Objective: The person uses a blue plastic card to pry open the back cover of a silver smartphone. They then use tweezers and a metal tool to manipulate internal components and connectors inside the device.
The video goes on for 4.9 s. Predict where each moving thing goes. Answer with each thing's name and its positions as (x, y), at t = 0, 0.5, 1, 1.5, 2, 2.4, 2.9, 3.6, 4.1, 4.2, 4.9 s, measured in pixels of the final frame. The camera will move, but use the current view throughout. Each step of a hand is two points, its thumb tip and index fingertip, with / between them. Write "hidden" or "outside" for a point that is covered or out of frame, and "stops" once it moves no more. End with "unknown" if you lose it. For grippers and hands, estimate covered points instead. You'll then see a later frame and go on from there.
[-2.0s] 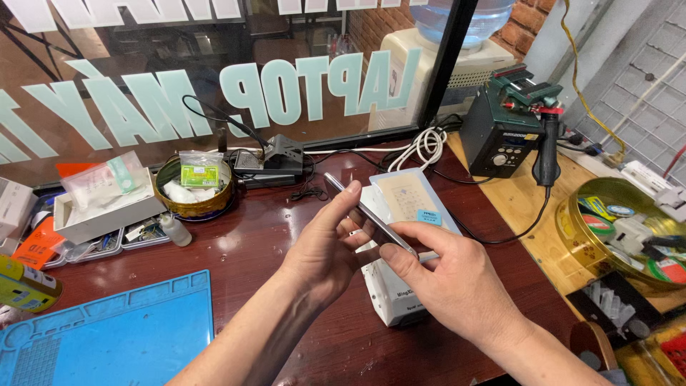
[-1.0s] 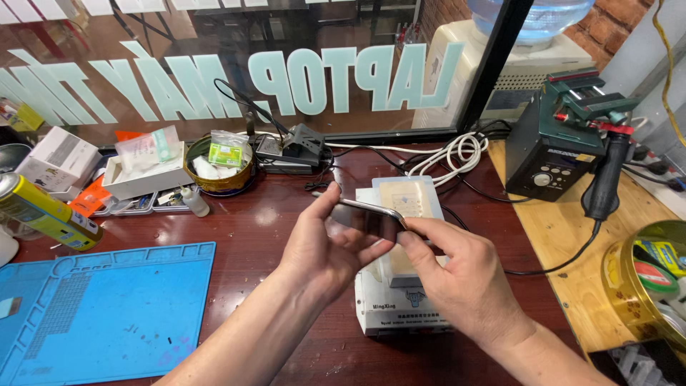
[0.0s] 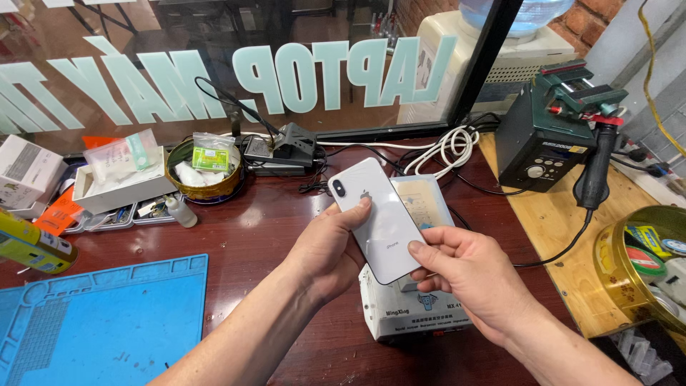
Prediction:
silver smartphone: (377, 220) (375, 221) (407, 198) (389, 178) (398, 192) (400, 213) (400, 193) (386, 200) (385, 195) (381, 193) (382, 221)
left hand: (366, 198)/(380, 194) (366, 208)/(360, 193) (392, 177)/(390, 172) (412, 201)/(378, 125) (362, 164)/(388, 168) (380, 175)/(391, 187) (366, 172)/(380, 175) (365, 162)/(372, 183) (361, 160)/(385, 172) (346, 165)/(385, 179) (360, 189)/(366, 193)
right hand: (412, 245)/(401, 243) (385, 276)/(404, 236) (432, 241)/(439, 232) (389, 248)/(401, 207) (417, 216)/(400, 218) (429, 197)/(413, 200) (420, 177)/(419, 200) (402, 225)/(404, 199) (406, 225)/(402, 199) (402, 234)/(401, 207) (424, 235)/(414, 227)

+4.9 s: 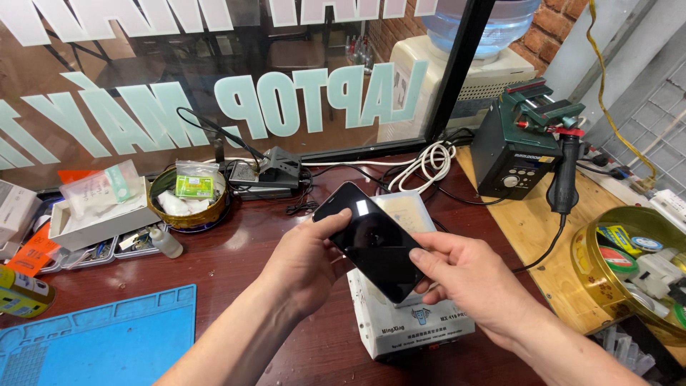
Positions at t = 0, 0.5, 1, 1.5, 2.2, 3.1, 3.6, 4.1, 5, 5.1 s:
silver smartphone: (371, 241) (360, 256) (383, 261) (391, 259) stops
small blue plastic pry card: hidden (423, 249) (440, 235) (451, 219) (427, 236) (425, 234) (418, 239) (423, 220) (400, 241) (398, 239)
left hand: (347, 211)/(353, 215) (330, 250)/(340, 245) (353, 261)/(361, 255) (365, 259)/(365, 251) (353, 234)/(371, 245) (356, 237)/(372, 247) stops
right hand: (412, 253)/(401, 244) (426, 269)/(430, 243) (434, 244)/(435, 231) (450, 226)/(449, 219) (441, 240)/(431, 226) (438, 239)/(428, 226) (435, 246)/(421, 231) (424, 225)/(413, 217) (413, 243)/(402, 233) (408, 242)/(398, 231)

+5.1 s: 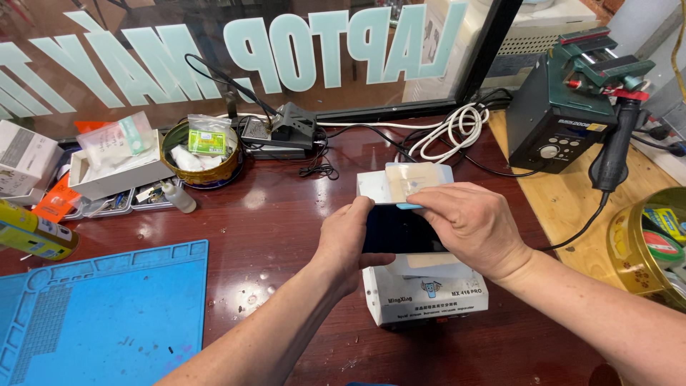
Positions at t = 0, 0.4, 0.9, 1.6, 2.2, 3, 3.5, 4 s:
small blue plastic pry card: (411, 206) (407, 184) (463, 197) (451, 207) (462, 197) (445, 194) (440, 194) (449, 192)
left hand: (368, 204)/(381, 211) (368, 204)/(379, 209) (367, 204)/(381, 212) (372, 207)/(382, 212) (371, 206)/(381, 213) (368, 203)/(379, 212) (363, 210)/(372, 210) (378, 219)/(385, 220)
right hand: (421, 209)/(412, 198) (413, 194)/(404, 182) (469, 206)/(461, 191) (455, 213)/(449, 202) (467, 204)/(456, 194) (451, 201)/(442, 189) (443, 197)/(438, 187) (448, 198)/(448, 189)

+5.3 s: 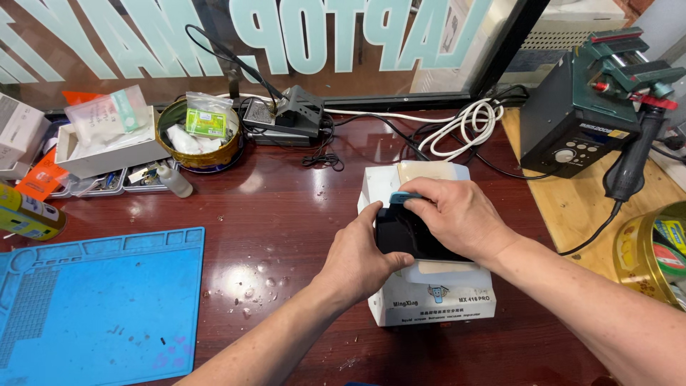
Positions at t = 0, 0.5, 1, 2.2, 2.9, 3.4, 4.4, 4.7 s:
silver smartphone: (423, 235) (423, 232) (428, 237) (433, 237) (397, 219) (407, 219) (438, 241) (436, 243)
small blue plastic pry card: (403, 197) (399, 196) (420, 199) (448, 184) (497, 208) (463, 213) (475, 201) (461, 200)
left hand: (411, 263)/(378, 205) (412, 261)/(380, 206) (410, 264)/(376, 207) (413, 265)/(381, 206) (363, 238)/(368, 223) (403, 215)/(398, 210) (391, 237)/(389, 246) (401, 244)/(395, 244)
right hand: (410, 204)/(401, 198) (407, 204)/(399, 194) (427, 206)/(421, 190) (453, 190)/(446, 177) (497, 215)/(497, 207) (463, 221)/(451, 211) (476, 209)/(473, 198) (462, 205)/(456, 193)

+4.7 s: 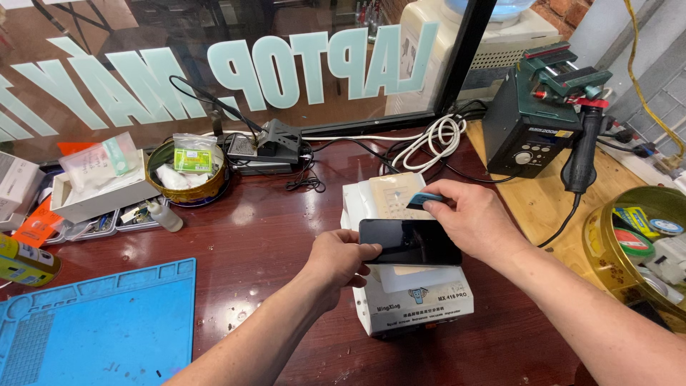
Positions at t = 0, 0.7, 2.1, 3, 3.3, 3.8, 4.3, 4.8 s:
small blue plastic pry card: (426, 200) (428, 220) (420, 215) (420, 209) (419, 210) (412, 217) stops
left hand: (377, 246)/(373, 248) (380, 249)/(379, 234) (363, 211)/(388, 224) (363, 212)/(383, 225) (365, 211)/(383, 224) (364, 215)/(381, 219) (383, 235)/(373, 223) (387, 273)/(361, 219)
right hand: (427, 204)/(421, 194) (437, 228)/(430, 213) (431, 223)/(421, 206) (430, 215)/(419, 199) (432, 219)/(420, 201) (427, 223)/(413, 207) (418, 218)/(414, 207) (417, 215)/(412, 205)

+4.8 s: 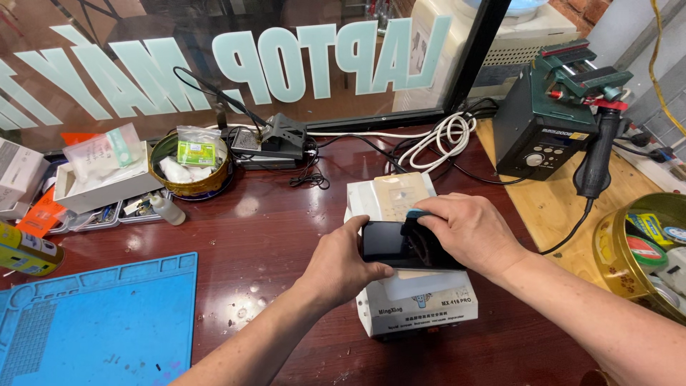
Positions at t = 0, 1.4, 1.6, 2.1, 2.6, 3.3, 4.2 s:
small blue plastic pry card: (418, 214) (381, 211) (379, 201) (382, 207) (379, 206) (387, 215) (410, 206)
left hand: (390, 276)/(365, 220) (391, 273)/(366, 222) (391, 272)/(366, 221) (393, 275)/(364, 220) (401, 278)/(365, 218) (402, 281)/(365, 224) (406, 277)/(390, 232)
right hand: (423, 218)/(418, 208) (385, 216)/(382, 207) (379, 212)/(379, 202) (382, 214)/(381, 202) (379, 212)/(380, 197) (393, 219)/(392, 212) (420, 212)/(411, 201)

